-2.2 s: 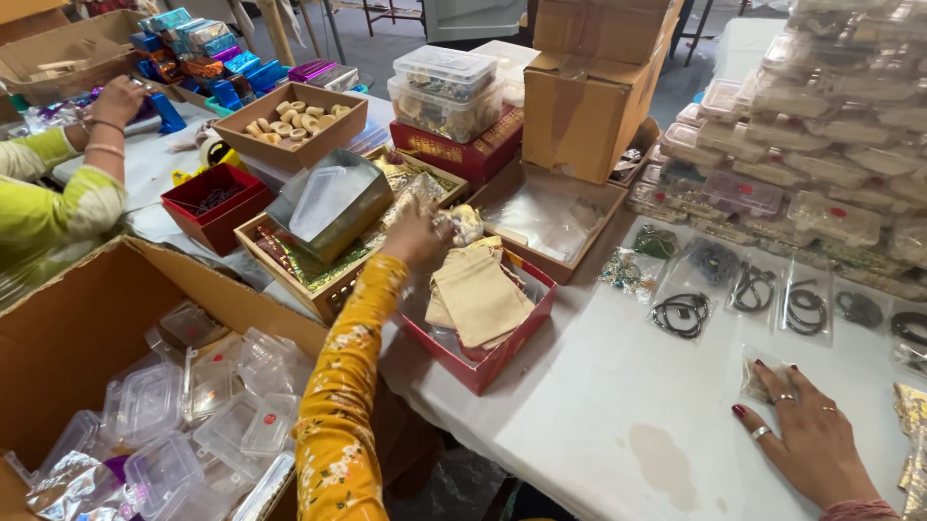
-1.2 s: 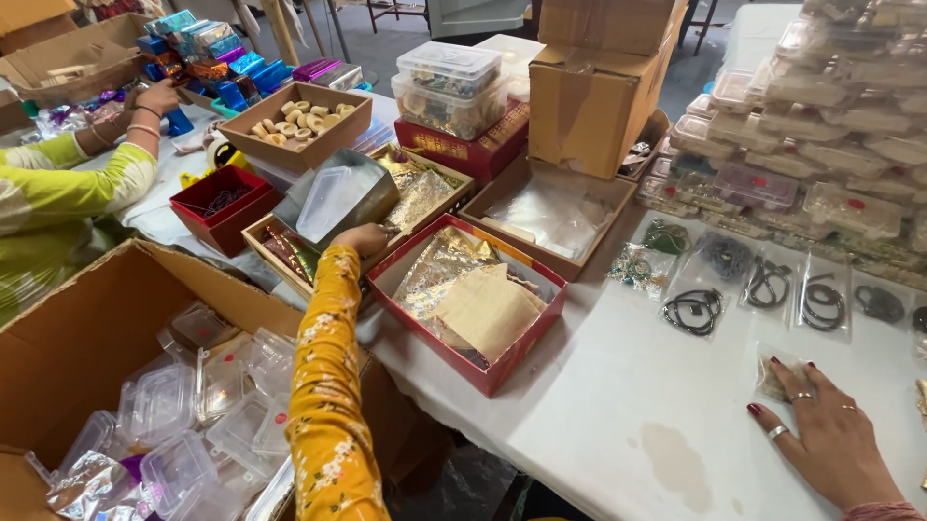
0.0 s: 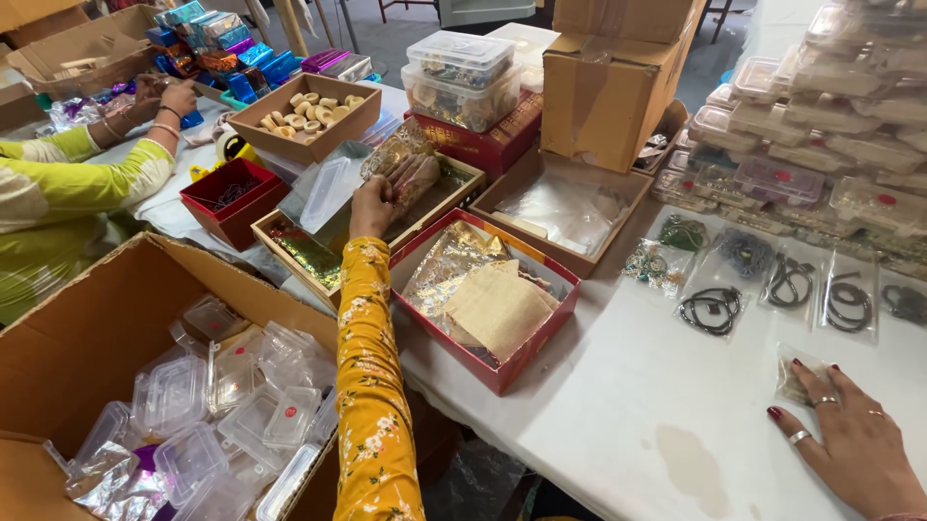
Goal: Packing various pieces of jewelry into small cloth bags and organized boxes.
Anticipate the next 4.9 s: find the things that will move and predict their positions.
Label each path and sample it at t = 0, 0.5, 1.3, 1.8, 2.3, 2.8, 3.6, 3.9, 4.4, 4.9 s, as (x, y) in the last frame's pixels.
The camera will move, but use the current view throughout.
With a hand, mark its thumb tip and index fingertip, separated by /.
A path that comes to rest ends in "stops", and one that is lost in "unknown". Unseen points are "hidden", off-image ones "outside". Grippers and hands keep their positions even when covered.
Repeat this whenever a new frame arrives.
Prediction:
left hand: (393, 197)/(389, 193) (402, 217)/(412, 215) (398, 198)/(393, 203) (396, 207)/(400, 207) (438, 201)/(419, 205) (424, 209)/(429, 207) (419, 190)/(414, 191) (415, 197)/(413, 194) (420, 195)/(417, 195) (429, 181)/(413, 181)
right hand: (779, 414)/(803, 364) (781, 415)/(805, 363) (782, 416)/(807, 366) (780, 415)/(807, 364) (779, 419)/(806, 370) (801, 415)/(806, 366) stops

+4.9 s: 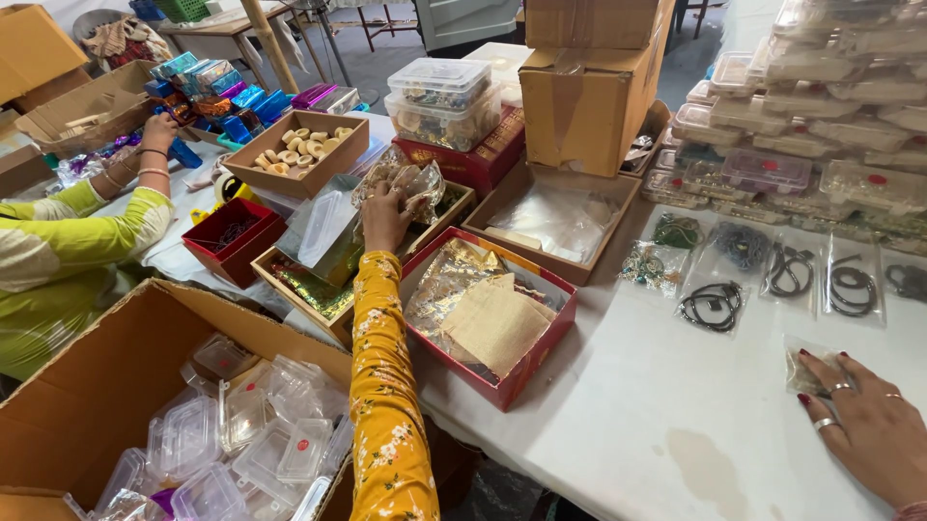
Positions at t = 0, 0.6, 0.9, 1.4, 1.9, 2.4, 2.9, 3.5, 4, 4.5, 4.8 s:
beige cloth drawstring pouch: hidden (415, 181) (456, 184) (485, 240) (506, 282) (646, 227) (755, 376) (748, 353) (762, 367) (764, 367) (768, 373)
beige cloth drawstring pouch: hidden hidden hidden hidden (520, 300) (506, 300) (492, 300) stops
small clear plastic packet of jewelry: (807, 368) (807, 368) (807, 368) (807, 368) (822, 384) (831, 384) (842, 387) (837, 386) (820, 392) (832, 385) (819, 383)
bundle of sheer gold-patterned pouches: (404, 187) (430, 206) stops
left hand: (419, 201)/(403, 204) (399, 152)/(388, 166) (467, 162)/(444, 160) (540, 305)/(528, 290) (508, 287)/(501, 264) (637, 221)/(649, 201) (794, 358)/(775, 349) (772, 378)/(751, 369) (777, 366)/(768, 374) (784, 373)/(776, 374) (789, 368)/(778, 368)
right hand: (811, 402)/(810, 354) (810, 404)/(809, 353) (802, 403)/(803, 352) (804, 394)/(800, 357) (826, 393)/(830, 351) (840, 395)/(858, 371) (862, 392)/(849, 369) (847, 385)/(839, 367) (826, 390)/(811, 379) (801, 390)/(828, 356) (809, 393)/(809, 367)

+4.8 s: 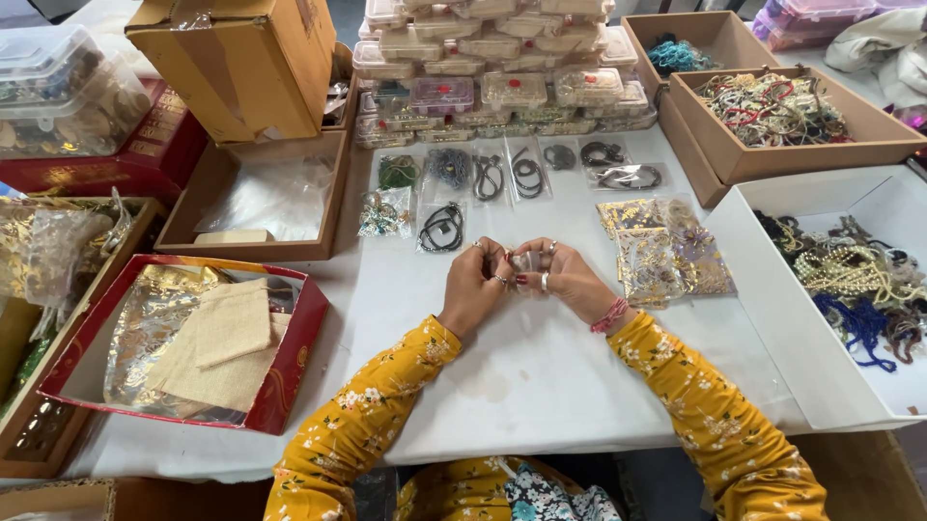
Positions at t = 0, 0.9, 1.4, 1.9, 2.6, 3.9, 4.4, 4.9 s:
beige cloth drawstring pouch: (499, 272) (512, 283) (504, 284) (519, 286) (501, 287) (503, 289) (505, 293) (514, 283)
small clear plastic packet of jewelry: (524, 266) (549, 250) (545, 258) (540, 259) (543, 260) (544, 258) (549, 260) (557, 253)
left hand: (507, 262)/(501, 265) (513, 257)/(516, 261) (510, 258)/(509, 255) (534, 282)/(524, 264) (562, 485)/(552, 486) unknown
right hand: (524, 276)/(520, 254) (545, 257)/(540, 235) (528, 271)/(532, 251) (531, 265)/(528, 257) (533, 267)/(531, 260) (535, 269)/(532, 261) (534, 272)/(532, 263) (546, 264)/(543, 254)

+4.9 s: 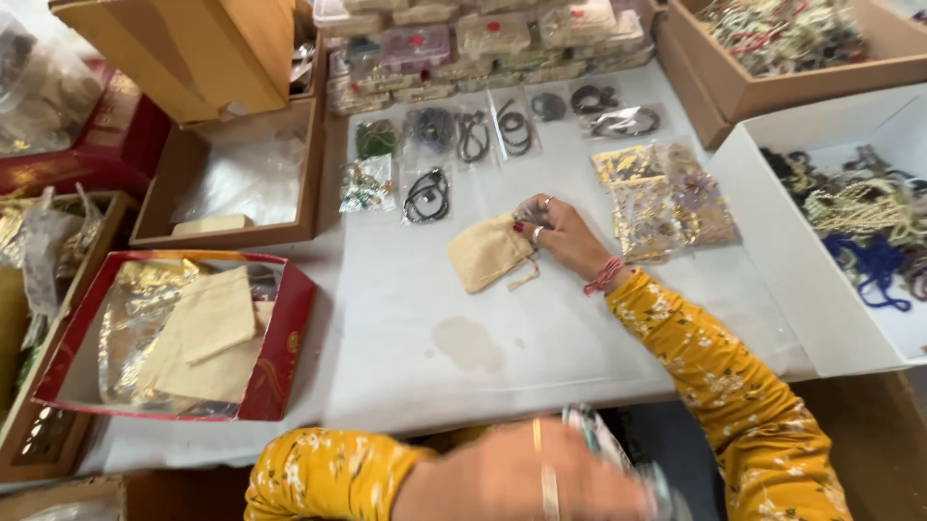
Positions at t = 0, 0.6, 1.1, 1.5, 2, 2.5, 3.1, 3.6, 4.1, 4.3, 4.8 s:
beige cloth drawstring pouch: (488, 252) (483, 255) (491, 236) (480, 209) (476, 215) (486, 221) (488, 221) (490, 214) (491, 215) (491, 215) (497, 221)
right hand: (520, 228)/(516, 218) (512, 232)/(510, 221) (521, 213)/(515, 207) (532, 203)/(520, 189) (524, 211)/(521, 204) (517, 218)/(516, 208) (515, 222)/(518, 210) (517, 221)/(515, 208) (525, 215)/(514, 208) (520, 211)/(522, 196) (518, 223)/(519, 202)

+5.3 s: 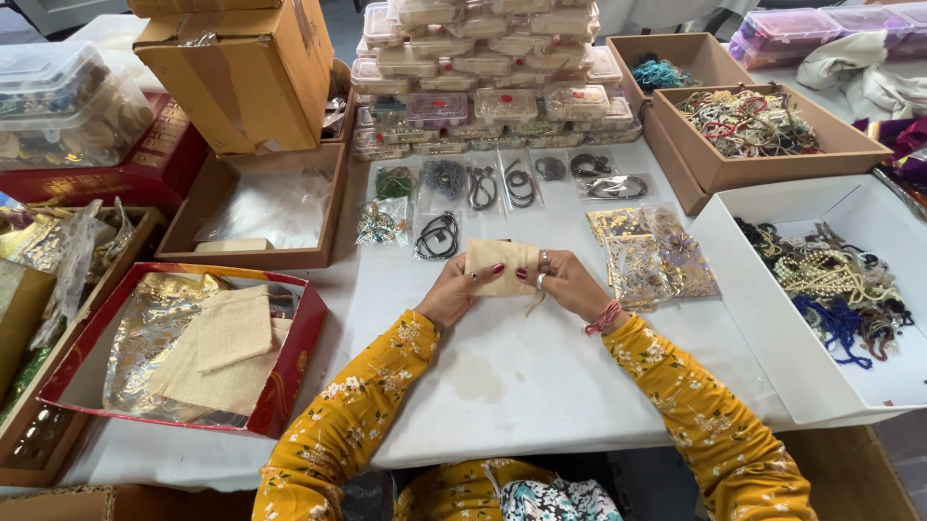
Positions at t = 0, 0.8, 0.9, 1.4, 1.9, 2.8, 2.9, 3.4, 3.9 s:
beige cloth drawstring pouch: (503, 268) (503, 275) (506, 271) (505, 270) (496, 268) (659, 187) (646, 198) (572, 238) (558, 240)
left hand: (497, 268)/(505, 253) (498, 260)/(503, 251) (501, 265)/(503, 252) (485, 244)/(499, 251) (462, 242)/(469, 238) (481, 262)/(489, 251) stops
right hand: (521, 274)/(513, 270) (527, 264)/(524, 258) (532, 257)/(528, 251) (531, 265)/(524, 251) (549, 254)/(533, 235) (673, 181)/(681, 168) (660, 189)/(663, 178) (583, 225)/(591, 197) (540, 273)/(540, 227)

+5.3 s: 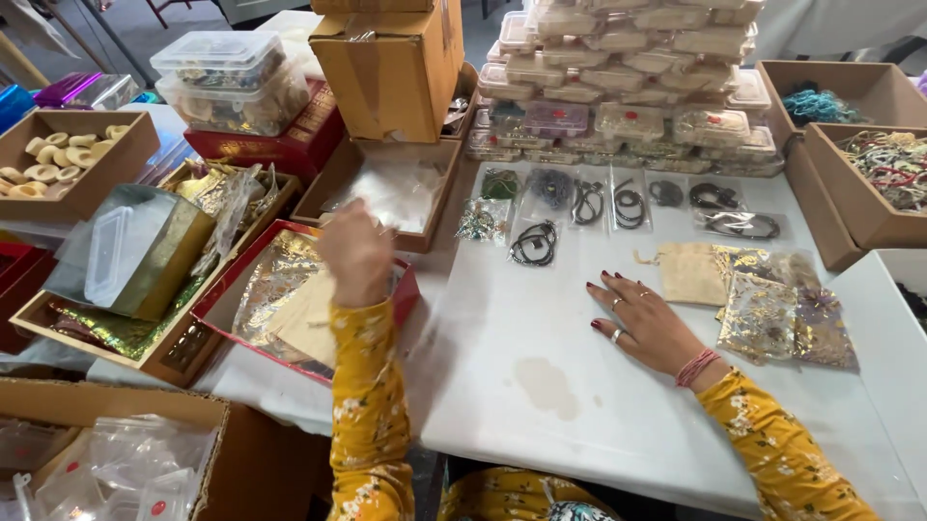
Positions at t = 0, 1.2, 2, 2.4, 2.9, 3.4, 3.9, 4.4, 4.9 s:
beige cloth drawstring pouch: (307, 307) (375, 224) (588, 298) (592, 293) (607, 281) (595, 268) (594, 279) (588, 271) (600, 277)
left hand: (401, 224)/(371, 204) (389, 235)/(379, 229) (581, 274)/(581, 259) (585, 273)/(585, 261) (596, 280)/(592, 265) (605, 302)/(595, 294) (610, 314)/(601, 309) (603, 304)/(590, 306) (616, 328)/(610, 320)
right hand: (597, 324)/(591, 284) (603, 321)/(599, 282) (619, 297)/(611, 287) (608, 304)/(618, 291) (619, 293)/(616, 290) (611, 308)/(610, 295) (624, 300)/(629, 289) (616, 306)/(606, 289) (628, 317)/(624, 307)

